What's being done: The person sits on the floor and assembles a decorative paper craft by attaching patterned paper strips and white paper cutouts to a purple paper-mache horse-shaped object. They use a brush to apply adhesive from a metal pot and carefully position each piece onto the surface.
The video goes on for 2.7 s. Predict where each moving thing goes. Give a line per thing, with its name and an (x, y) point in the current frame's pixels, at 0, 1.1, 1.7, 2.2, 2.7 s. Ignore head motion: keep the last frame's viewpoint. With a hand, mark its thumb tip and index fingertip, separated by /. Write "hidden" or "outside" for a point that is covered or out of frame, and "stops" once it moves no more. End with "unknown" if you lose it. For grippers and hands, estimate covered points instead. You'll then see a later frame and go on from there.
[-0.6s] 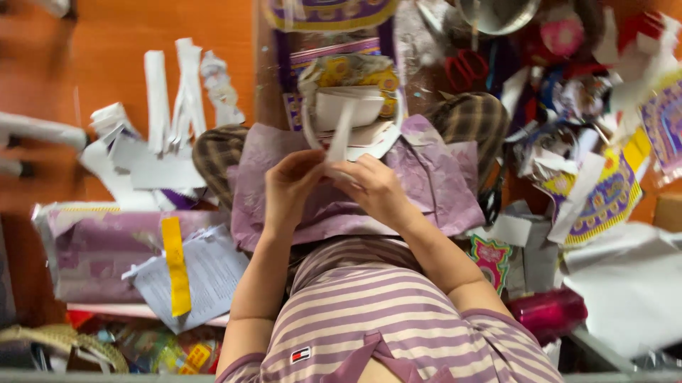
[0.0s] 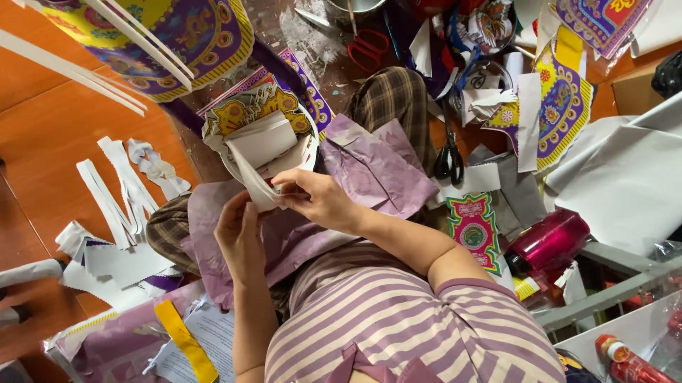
white triangular paper cutout: (256, 183) (265, 186) (257, 183) (260, 177) (229, 182)
white triangular paper cutout: hidden (279, 178) (270, 180) (272, 175) (292, 158)
left hand: (252, 204)/(248, 194) (268, 201)/(257, 195) (262, 197)/(254, 194) (261, 198)/(254, 194) (232, 204)/(211, 199)
right hand: (277, 199)/(273, 182) (285, 187)/(293, 192) (282, 177)/(276, 170) (283, 198)/(290, 197) (295, 176)/(297, 172)

